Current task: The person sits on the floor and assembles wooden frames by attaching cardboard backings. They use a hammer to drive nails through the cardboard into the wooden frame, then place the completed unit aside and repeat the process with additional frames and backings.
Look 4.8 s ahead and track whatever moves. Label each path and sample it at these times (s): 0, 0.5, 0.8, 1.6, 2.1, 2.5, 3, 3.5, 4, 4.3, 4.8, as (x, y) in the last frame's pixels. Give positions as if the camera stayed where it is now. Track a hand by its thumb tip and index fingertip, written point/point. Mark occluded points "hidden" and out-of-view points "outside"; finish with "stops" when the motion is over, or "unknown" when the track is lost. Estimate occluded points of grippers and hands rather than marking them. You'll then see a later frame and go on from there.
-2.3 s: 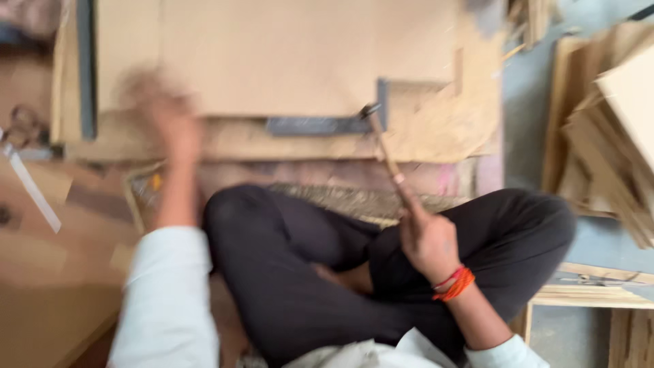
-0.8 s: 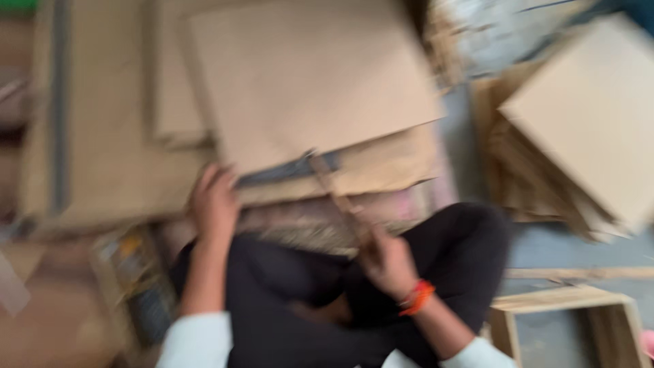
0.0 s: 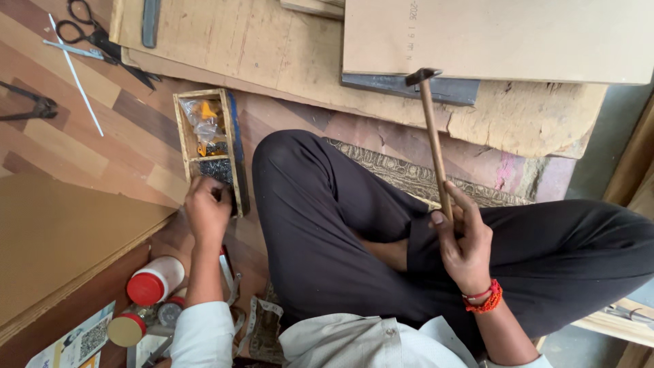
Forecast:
wooden-handled hammer: (434, 143) (423, 132) (418, 115) (491, 105) (432, 130) (427, 129) (414, 117) (411, 124) (439, 123) (419, 131) (470, 159)
tan backing board on wooden frame: (496, 31) (496, 31) (496, 31) (496, 31) (496, 31) (496, 31) (496, 31) (496, 31) (496, 31) (496, 31) (475, 23)
left hand: (222, 186)/(220, 185) (358, 62)/(356, 60) (368, 70)/(360, 66) (348, 68)/(358, 52) (371, 61)/(367, 63) (356, 60)/(355, 54) (367, 72)/(364, 67) (364, 74)/(358, 68) (347, 68)/(351, 48) (348, 67)/(347, 36) (306, 49)/(293, 22)
right hand: (437, 213)/(451, 182) (435, 197)/(445, 170) (439, 191)/(445, 163) (451, 211)/(480, 192) (432, 201)/(447, 173) (432, 197)/(442, 176) (430, 194)/(437, 170) (435, 200)/(441, 176) (431, 197)/(439, 174) (428, 202)/(433, 183) (466, 223)/(479, 194)

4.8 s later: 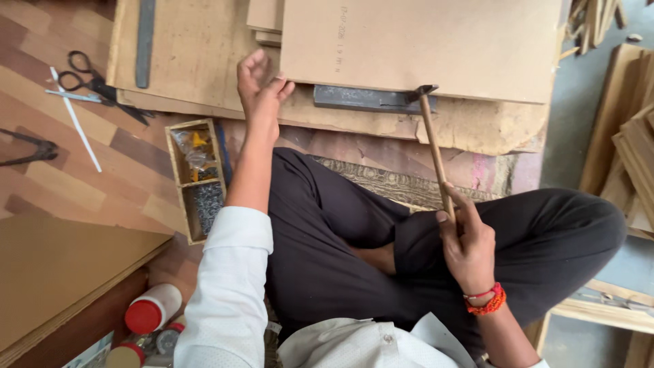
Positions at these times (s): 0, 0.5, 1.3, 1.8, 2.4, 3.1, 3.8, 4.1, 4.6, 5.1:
wooden-handled hammer: (435, 155) (433, 148) (416, 149) (424, 138) (459, 111) (417, 125) (493, 121) (606, 118) (490, 112) (425, 105)
tan backing board on wooden frame: (419, 39) (421, 46) (421, 46) (421, 46) (421, 46) (421, 46) (421, 46) (421, 46) (371, 39) (368, 18)
left hand: (283, 75)/(269, 53) (233, 122)/(220, 116) (213, 205)/(210, 204) (341, 94)/(344, 88) (364, 77)/(365, 70) (349, 78)/(360, 53) (221, 217)/(217, 210) (217, 211)/(214, 210) (267, 132)/(265, 123) (375, 76)/(367, 74)
right hand: (439, 214)/(447, 186) (438, 207)/(446, 179) (430, 210)/(437, 183) (433, 204)/(445, 176) (446, 182)/(457, 159) (443, 193)/(440, 169) (517, 188)/(528, 151) (588, 177)/(605, 142) (497, 185)/(510, 158) (443, 182)/(448, 155)

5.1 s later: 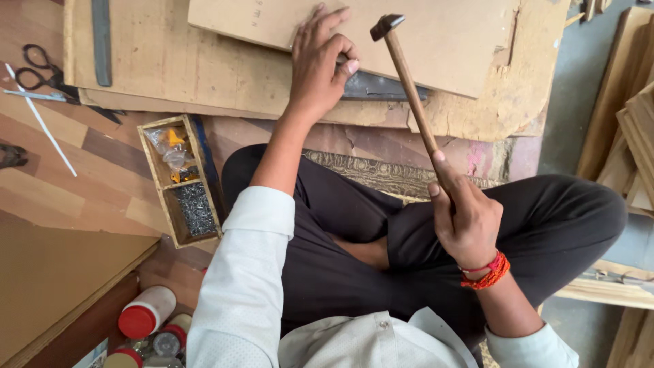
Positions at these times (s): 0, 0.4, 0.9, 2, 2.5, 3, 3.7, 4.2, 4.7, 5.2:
wooden-handled hammer: (412, 97) (420, 98) (412, 97) (487, 108) (461, 112) (422, 121) (406, 111) (463, 104) (410, 127) (408, 274)
tan backing board on wooden frame: (347, 29) (347, 29) (347, 29) (347, 29) (347, 29) (347, 29) (347, 29) (347, 29) (347, 29) outside
left hand: (358, 63)/(348, 61) (338, 54)/(345, 39) (330, 53)/(343, 26) (198, 206)/(196, 202) (204, 206)/(202, 200) (197, 154)/(196, 146) (364, 65)/(359, 57) (359, 60)/(359, 51) (335, 56)/(354, 23) (429, 73)/(430, 24)
right hand: (433, 181)/(437, 153) (433, 182)/(444, 160) (438, 184)/(441, 159) (502, 171)/(514, 135) (477, 179)/(485, 149) (443, 185)/(447, 153) (433, 184)/(436, 157) (441, 190)/(458, 166) (427, 202)/(426, 167) (447, 292)/(441, 275)

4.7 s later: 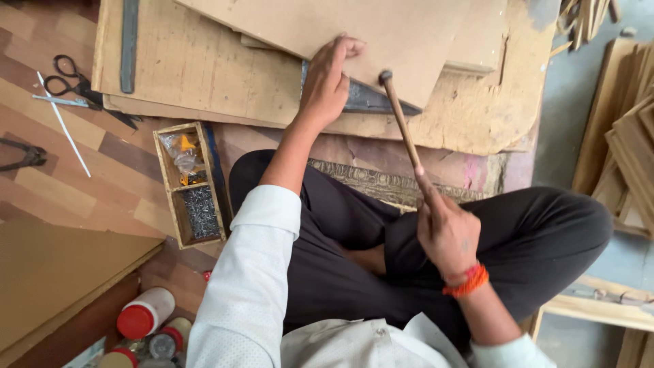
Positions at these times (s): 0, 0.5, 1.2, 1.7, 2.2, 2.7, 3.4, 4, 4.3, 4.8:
wooden-handled hammer: (406, 136) (404, 280) (374, 293) (374, 293) (374, 293) (374, 293) (370, 300) (402, 230) (431, 130) (429, 124)
tan backing board on wooden frame: (337, 31) outside (326, 25) outside outside (306, 21) (305, 42) stops
left hand: (339, 72)/(356, 43) (425, 89)/(425, 45) (225, 144)/(212, 123) (212, 212)/(209, 204) (202, 208)/(200, 206) (202, 167)/(198, 162) (381, 99)/(378, 92) (385, 89)/(383, 82) (386, 89)/(382, 83) (361, 84)/(378, 63)
right hand: (422, 207)/(421, 173) (442, 299)/(436, 281) (436, 159)/(458, 108) (408, 117)/(413, 91) (395, 102)/(399, 82) (401, 99)/(395, 91) (395, 327)/(378, 287) (439, 275)/(435, 254) (444, 191)/(448, 161) (440, 190)/(448, 163)

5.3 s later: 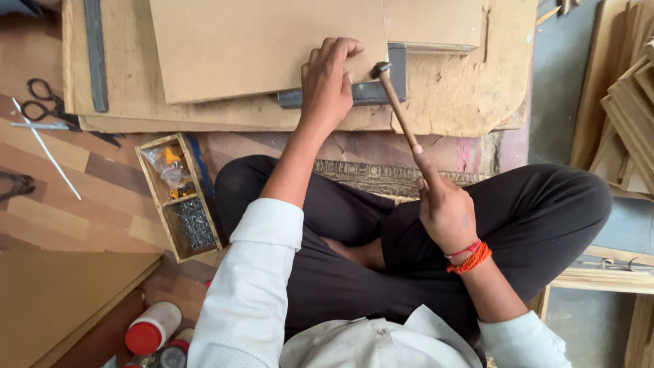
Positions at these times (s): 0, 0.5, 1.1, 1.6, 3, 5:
wooden-handled hammer: (405, 128) (408, 128) (402, 130) (399, 133) (354, 117) (456, 130)
tan backing board on wooden frame: (270, 41) outside (336, 18) stops
left hand: (346, 77)/(358, 47) (204, 98)/(175, 73) (203, 142)/(189, 131) (201, 215)/(198, 214) (298, 87)/(296, 71) unknown
right hand: (421, 184)/(418, 155) (420, 182)/(423, 148) (418, 184)/(420, 152) (413, 186)/(415, 154) (390, 175)/(385, 144) (467, 183)/(473, 138)

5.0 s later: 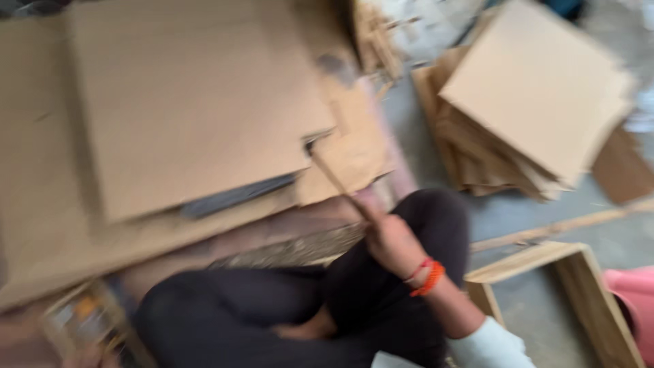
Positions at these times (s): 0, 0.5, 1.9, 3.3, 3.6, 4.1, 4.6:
wooden-handled hammer: (342, 189) (299, 211) (289, 215) (277, 225) (261, 221) (243, 218) (265, 228)
right hand: (367, 226)/(354, 191) (332, 252)/(322, 224) (322, 254)/(307, 224) (314, 264)/(302, 237) (303, 261)/(291, 236) (292, 256)/(276, 232) (296, 257)/(275, 235)

